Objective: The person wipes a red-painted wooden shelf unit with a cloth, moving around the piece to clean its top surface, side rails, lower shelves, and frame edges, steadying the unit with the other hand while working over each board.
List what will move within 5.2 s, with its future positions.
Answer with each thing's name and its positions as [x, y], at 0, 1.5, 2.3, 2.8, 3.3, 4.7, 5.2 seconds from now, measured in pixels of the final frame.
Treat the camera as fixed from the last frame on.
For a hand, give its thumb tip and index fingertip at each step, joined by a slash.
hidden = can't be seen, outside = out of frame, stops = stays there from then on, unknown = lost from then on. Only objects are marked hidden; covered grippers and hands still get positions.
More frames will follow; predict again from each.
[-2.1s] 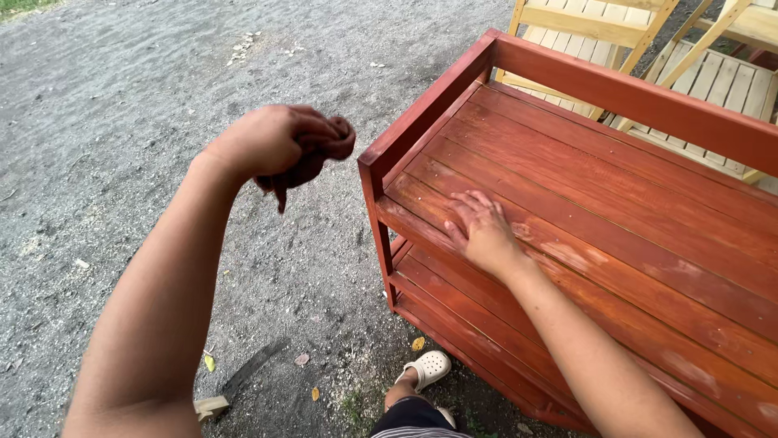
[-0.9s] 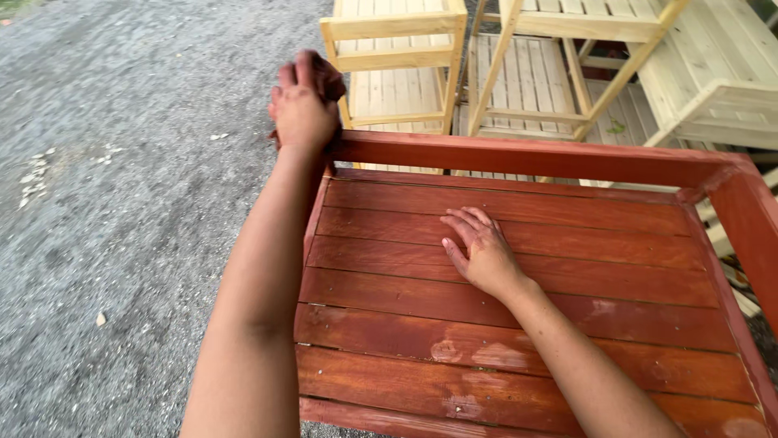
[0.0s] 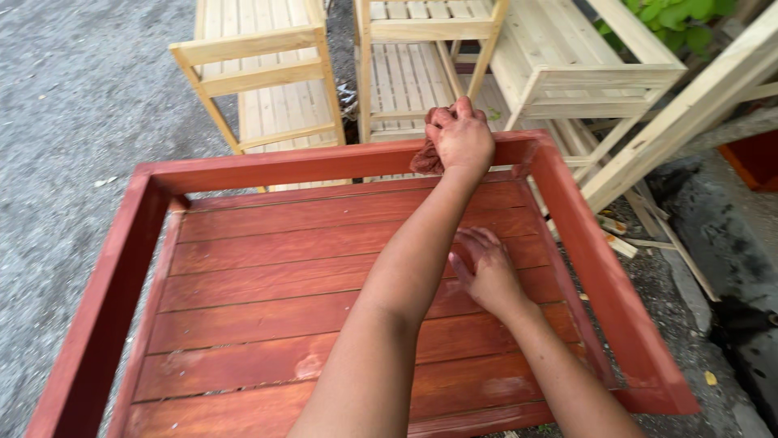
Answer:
reddish-brown cloth: [435, 146] [294, 151] [282, 145] [154, 175] [392, 145] [549, 202] [620, 328]
left hand: [479, 124]/[474, 120] [299, 170]/[311, 147] [274, 152]/[268, 150] [177, 159]/[170, 160] [415, 140]/[401, 133] [555, 208]/[568, 205] [613, 343]/[641, 337]
right hand: [452, 258]/[454, 234] [361, 230]/[360, 208] [363, 224]/[362, 201] [376, 234]/[376, 210] [467, 241]/[474, 216] [641, 303]/[647, 274] [680, 391]/[687, 370]

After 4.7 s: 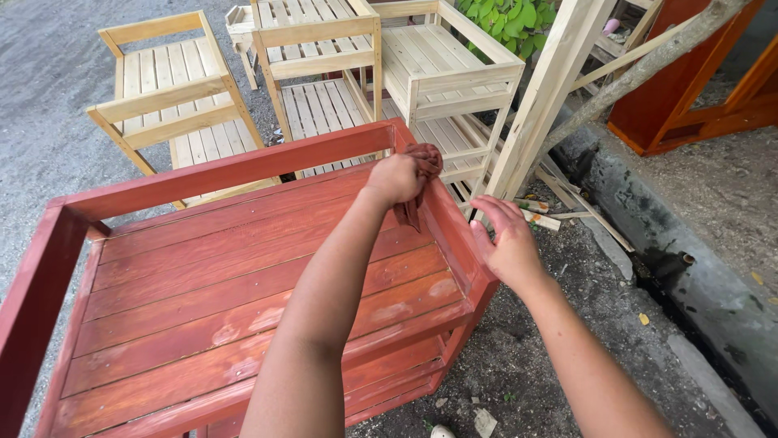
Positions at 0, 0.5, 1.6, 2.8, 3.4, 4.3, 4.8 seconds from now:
reddish-brown cloth: [418, 173] [467, 247] [484, 292] [401, 124] [453, 204] [362, 315] [232, 331]
left hand: [422, 176]/[434, 173] [465, 260]/[484, 251] [483, 286]/[509, 283] [417, 116]/[408, 115] [470, 208]/[471, 207] [377, 288]/[384, 286] [228, 299]/[239, 295]
right hand: [474, 223]/[474, 201] [504, 277]/[503, 259] [561, 276]/[561, 257] [526, 203]/[533, 190] [538, 232]/[541, 219] [421, 274]/[421, 263] [292, 317]/[290, 305]

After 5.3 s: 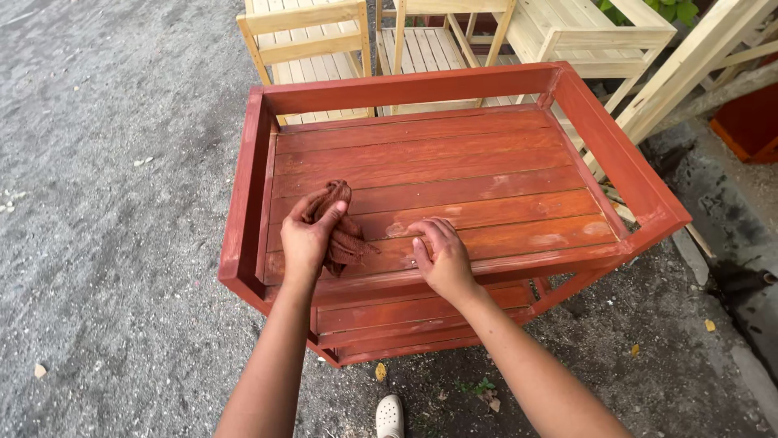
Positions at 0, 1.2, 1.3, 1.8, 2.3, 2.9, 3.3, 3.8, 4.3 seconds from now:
reddish-brown cloth: [338, 229] [407, 158] [379, 152] [416, 139] [498, 131] [321, 149] [346, 148] [506, 134] [349, 152]
left hand: [342, 207]/[332, 194] [425, 173]/[418, 143] [398, 164]/[392, 138] [431, 141]/[427, 126] [529, 127]/[525, 117] [331, 143]/[327, 132] [356, 143]/[349, 134] [529, 129]/[527, 122] [357, 156]/[358, 140]
right hand: [417, 239]/[415, 229] [523, 178]/[528, 163] [527, 178]/[534, 162] [526, 186]/[530, 171] [526, 187]/[531, 169] [527, 184]/[531, 170] [525, 184]/[530, 171] [524, 185]/[530, 173] [532, 181]/[534, 169]

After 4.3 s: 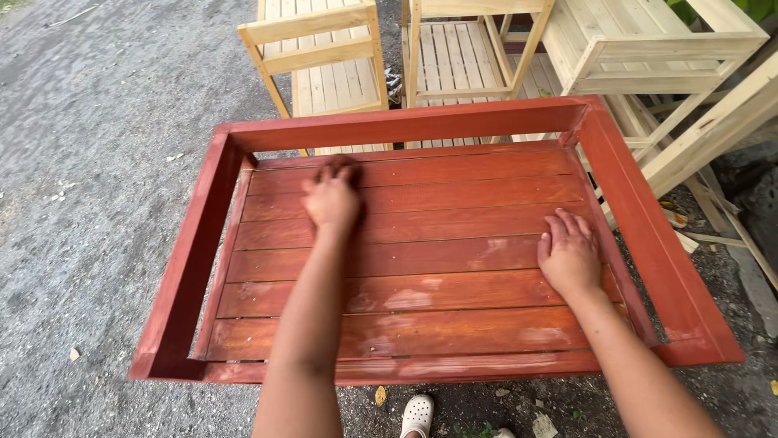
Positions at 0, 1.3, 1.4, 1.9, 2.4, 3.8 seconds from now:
reddish-brown cloth: [338, 185] [524, 206] [504, 209] [270, 231] [346, 244] [253, 276]
left hand: [346, 191]/[349, 171] [569, 209]/[567, 196] [536, 217]/[533, 205] [295, 238]/[288, 217] [362, 247]/[364, 223] [277, 271]/[276, 259]
right hand: [545, 234]/[551, 218] [572, 228]/[583, 209] [562, 228]/[572, 211] [542, 235]/[546, 220] [544, 225]/[546, 212] [563, 246]/[561, 230]

